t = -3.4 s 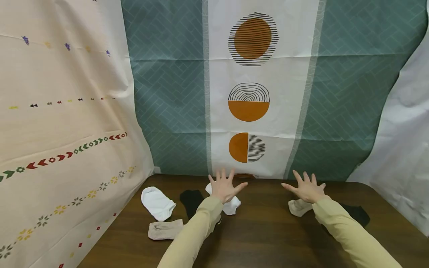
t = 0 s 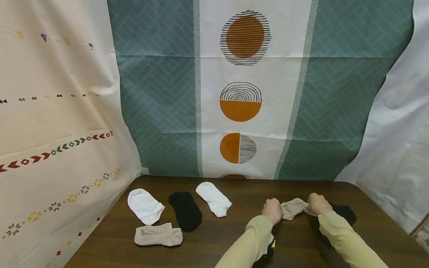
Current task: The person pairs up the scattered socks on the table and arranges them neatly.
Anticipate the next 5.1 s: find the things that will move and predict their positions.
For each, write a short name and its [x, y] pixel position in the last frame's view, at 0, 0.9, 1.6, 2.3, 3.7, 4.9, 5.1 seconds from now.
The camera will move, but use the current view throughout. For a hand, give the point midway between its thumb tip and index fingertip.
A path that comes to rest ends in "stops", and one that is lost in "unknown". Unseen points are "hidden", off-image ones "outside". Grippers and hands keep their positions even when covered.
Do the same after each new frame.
beige ankle sock: [296, 206] [294, 208] [287, 203] [280, 201] [263, 198] [255, 199] [255, 199]
left hand: [279, 212] [276, 214] [267, 208] [258, 204] [242, 197] [233, 199] [232, 199]
right hand: [307, 209] [306, 210] [299, 204] [291, 202] [274, 200] [266, 200] [266, 201]

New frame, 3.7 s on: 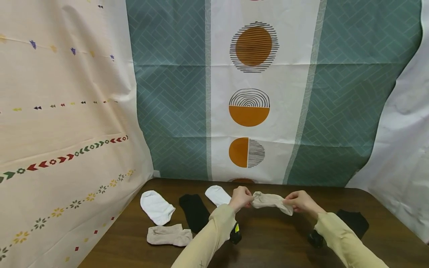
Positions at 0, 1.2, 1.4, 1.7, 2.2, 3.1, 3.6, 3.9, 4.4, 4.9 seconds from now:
beige ankle sock: [271, 200] [263, 201] [263, 201] [262, 204] [262, 207] [260, 213] [259, 218] stops
left hand: [251, 200] [242, 201] [241, 202] [240, 204] [240, 207] [237, 212] [236, 216] stops
right hand: [283, 204] [275, 204] [274, 204] [273, 206] [272, 208] [272, 216] [272, 220] [272, 221] stops

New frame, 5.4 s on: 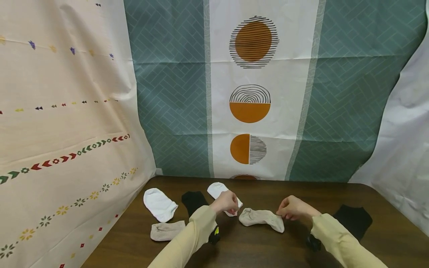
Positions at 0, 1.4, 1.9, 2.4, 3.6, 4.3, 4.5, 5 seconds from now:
left hand: [236, 209] [205, 200] [197, 200] [187, 201] [158, 213] [152, 222] [153, 224] [153, 228]
right hand: [277, 215] [257, 202] [248, 201] [235, 204] [207, 215] [194, 222] [191, 223] [190, 228]

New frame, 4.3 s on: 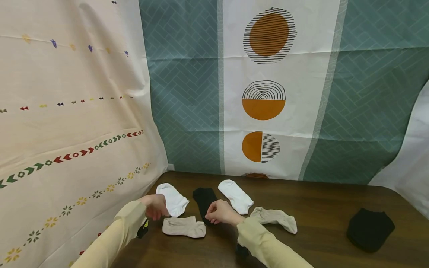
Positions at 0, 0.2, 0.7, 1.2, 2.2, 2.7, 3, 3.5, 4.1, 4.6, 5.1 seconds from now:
beige ankle sock: [184, 228] [184, 228] [184, 228] [185, 229] [189, 226] [196, 221] [200, 219] [207, 215] [214, 212] [221, 210] [226, 208]
left hand: [164, 216] [165, 218] [165, 222] [166, 223] [170, 216] [178, 212] [182, 210] [189, 207] [196, 203] [202, 201] [209, 199]
right hand: [205, 218] [202, 220] [200, 224] [199, 229] [201, 225] [209, 217] [213, 215] [220, 213] [227, 210] [234, 207] [240, 205]

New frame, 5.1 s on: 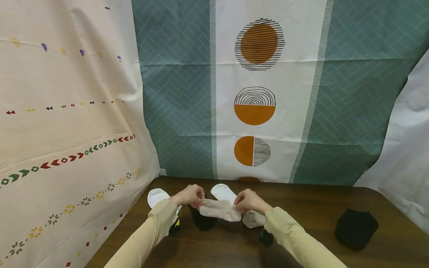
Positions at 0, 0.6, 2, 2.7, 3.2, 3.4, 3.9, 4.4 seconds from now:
beige ankle sock: [220, 210] [226, 209] [242, 210] [252, 210] [259, 211] [262, 212] [265, 214] [264, 216]
left hand: [202, 203] [207, 202] [223, 204] [232, 203] [240, 205] [241, 205] [244, 207] [244, 210]
right hand: [233, 208] [240, 206] [256, 207] [264, 208] [273, 209] [275, 209] [278, 211] [279, 215]

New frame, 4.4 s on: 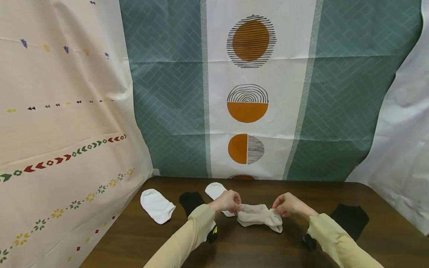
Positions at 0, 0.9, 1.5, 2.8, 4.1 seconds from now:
beige ankle sock: [259, 214] [259, 216] [258, 216] [261, 209] [258, 195]
left hand: [239, 209] [238, 205] [244, 220] [251, 217] [249, 204]
right hand: [273, 212] [271, 210] [265, 221] [270, 216] [266, 202]

